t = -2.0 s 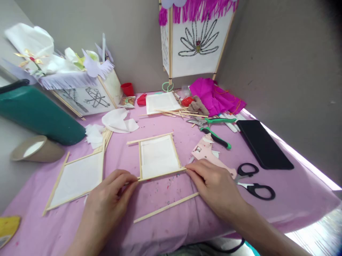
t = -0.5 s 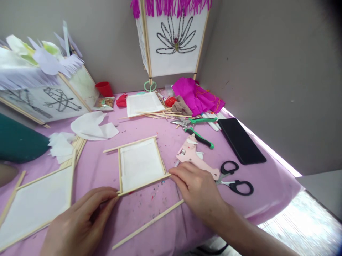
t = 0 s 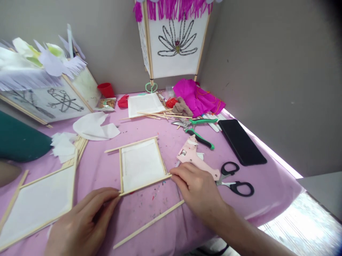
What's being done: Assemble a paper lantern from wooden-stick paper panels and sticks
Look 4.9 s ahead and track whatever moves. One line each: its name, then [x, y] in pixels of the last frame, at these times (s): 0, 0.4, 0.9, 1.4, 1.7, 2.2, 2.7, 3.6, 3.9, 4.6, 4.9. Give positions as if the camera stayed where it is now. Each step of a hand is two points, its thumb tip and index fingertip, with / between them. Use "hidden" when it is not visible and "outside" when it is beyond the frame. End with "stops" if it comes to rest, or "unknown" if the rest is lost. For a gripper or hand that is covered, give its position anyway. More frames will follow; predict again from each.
pink hot glue gun: [192, 156] [192, 156] [193, 158] [225, 144] [209, 193] [152, 213] [145, 214] [144, 217] [145, 217] [163, 210] [174, 208]
short wooden stick: [145, 186] [146, 185] [146, 186] [145, 187] [146, 197] [134, 207] [128, 210] [127, 210] [128, 210] [142, 203] [145, 202]
left hand: [117, 203]/[117, 193] [117, 202]/[117, 194] [117, 200]/[119, 195] [115, 202]/[118, 198] [112, 214]/[118, 207] [113, 217]/[119, 213] [113, 217]/[118, 215] [112, 218]/[119, 214] [112, 217]/[119, 214] [114, 217]/[119, 213] [114, 218]/[119, 211]
right hand: [175, 175]/[171, 179] [175, 174]/[170, 178] [196, 169]/[199, 158] [229, 164]/[221, 160] [204, 199]/[201, 232] [149, 216]/[140, 240] [142, 215]/[136, 241] [139, 218]/[135, 246] [141, 217]/[136, 247] [161, 211]/[155, 240] [172, 208]/[165, 237]

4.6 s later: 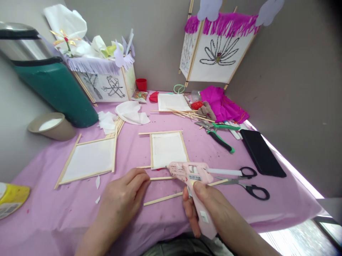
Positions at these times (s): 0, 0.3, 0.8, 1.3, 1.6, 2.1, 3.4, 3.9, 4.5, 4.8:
pink hot glue gun: [195, 181] [206, 180] [219, 179] [226, 179] [224, 180] [234, 180] [220, 155] stops
short wooden stick: [169, 178] [171, 178] [172, 178] [173, 178] [173, 178] [173, 175] [171, 169] stops
left hand: [147, 181]/[150, 180] [147, 182]/[150, 179] [149, 184]/[150, 180] [150, 183]/[150, 179] [150, 183]/[150, 179] [149, 184]/[149, 178] [150, 176]/[148, 170] [149, 174]/[149, 169] [147, 177]/[147, 170] [146, 177]/[148, 169]
right hand: [193, 181]/[184, 203] [204, 179]/[194, 201] [217, 178]/[206, 200] [224, 178]/[213, 199] [221, 180]/[210, 199] [230, 189]/[227, 206] [222, 164]/[230, 159] [206, 167]/[198, 169] [203, 164]/[195, 167] [203, 164]/[194, 166]

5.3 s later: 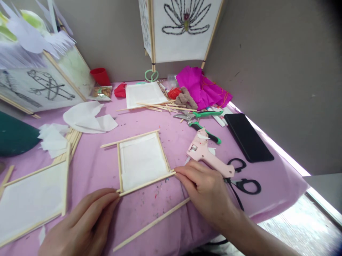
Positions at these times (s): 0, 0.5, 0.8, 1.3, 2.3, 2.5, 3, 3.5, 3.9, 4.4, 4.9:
left hand: [114, 209]/[117, 196] [115, 206]/[117, 194] [115, 203]/[118, 193] [115, 202]/[118, 193] [114, 200]/[118, 190] [116, 198]/[118, 190] [114, 202]/[118, 192] [116, 203]/[118, 191] [117, 202]/[119, 191] [115, 201]/[120, 193] [116, 198]/[119, 192]

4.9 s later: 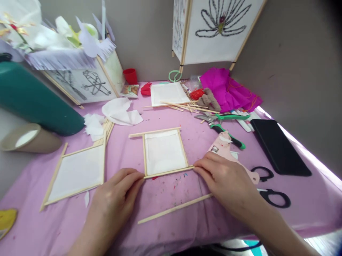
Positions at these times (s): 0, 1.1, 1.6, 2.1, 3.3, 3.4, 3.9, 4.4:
small wood-framed paper panel: [165, 152] [165, 152] [165, 152] [164, 154] [162, 138] [159, 134] [156, 138] [156, 137]
short wooden stick: [169, 173] [168, 173] [162, 174] [161, 173] [139, 144] [134, 140] [131, 143] [131, 142]
left hand: [143, 181]/[144, 177] [141, 179]/[147, 176] [138, 182]/[137, 173] [130, 179]/[134, 178] [146, 157]/[146, 161] [141, 150]/[139, 157] [133, 142]/[135, 147] [138, 145]/[137, 148]
right hand: [198, 165]/[196, 171] [194, 165]/[190, 170] [203, 163]/[196, 160] [162, 133]/[160, 132] [182, 129]/[178, 126] [181, 128]/[176, 124] [179, 127]/[176, 132] [182, 131]/[182, 124]

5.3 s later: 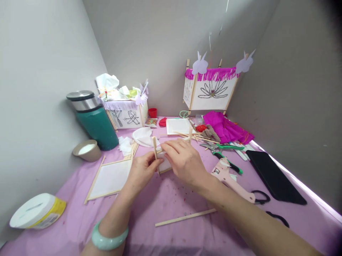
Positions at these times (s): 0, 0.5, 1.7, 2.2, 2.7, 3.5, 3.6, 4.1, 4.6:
small wood-framed paper panel: [166, 162] [165, 162] [166, 162] [176, 158] [177, 157] [177, 152] [176, 152] [174, 151] [185, 154]
short wooden stick: [157, 155] [156, 153] [157, 155] [158, 157] [158, 157] [159, 148] [159, 149] [157, 147] [155, 142]
left hand: [163, 159]/[161, 162] [161, 155]/[159, 161] [161, 153]/[162, 151] [164, 156]/[160, 146] [164, 152]/[164, 157] [150, 149]/[147, 139] [156, 149]/[150, 138] [161, 144]/[156, 137] [186, 141]/[189, 137]
right hand: [166, 154]/[161, 148] [164, 151]/[162, 151] [170, 154]/[163, 147] [196, 144]/[191, 139] [195, 142]/[191, 143] [196, 140]/[192, 142] [196, 140]/[191, 142] [191, 148]/[188, 153] [190, 147]/[187, 152]

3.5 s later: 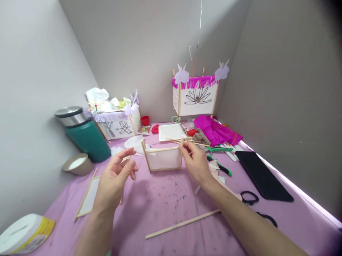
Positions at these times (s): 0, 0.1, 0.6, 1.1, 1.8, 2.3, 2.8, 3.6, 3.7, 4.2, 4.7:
small wood-framed paper panel: [165, 159] [164, 160] [163, 158] [174, 161] [171, 159] [169, 157] [163, 157] [153, 165] [153, 166] [153, 164] [158, 160]
short wooden stick: [147, 157] [146, 158] [146, 156] [144, 151] [143, 145] [144, 145] [146, 155] stops
left hand: [135, 159]/[134, 150] [142, 159]/[137, 149] [148, 153]/[144, 146] [173, 148]/[176, 143] [170, 146]/[176, 145] [166, 149]/[172, 133] [148, 155]/[147, 159] [148, 160]/[151, 161] stops
right hand: [181, 147]/[178, 149] [181, 147]/[178, 149] [179, 154]/[177, 160] [179, 153]/[177, 159] [178, 153]/[176, 159] [178, 153]/[177, 159] [179, 152]/[179, 162] [150, 157]/[148, 156] [150, 157]/[148, 155] [150, 153]/[147, 154] [163, 148]/[159, 142]

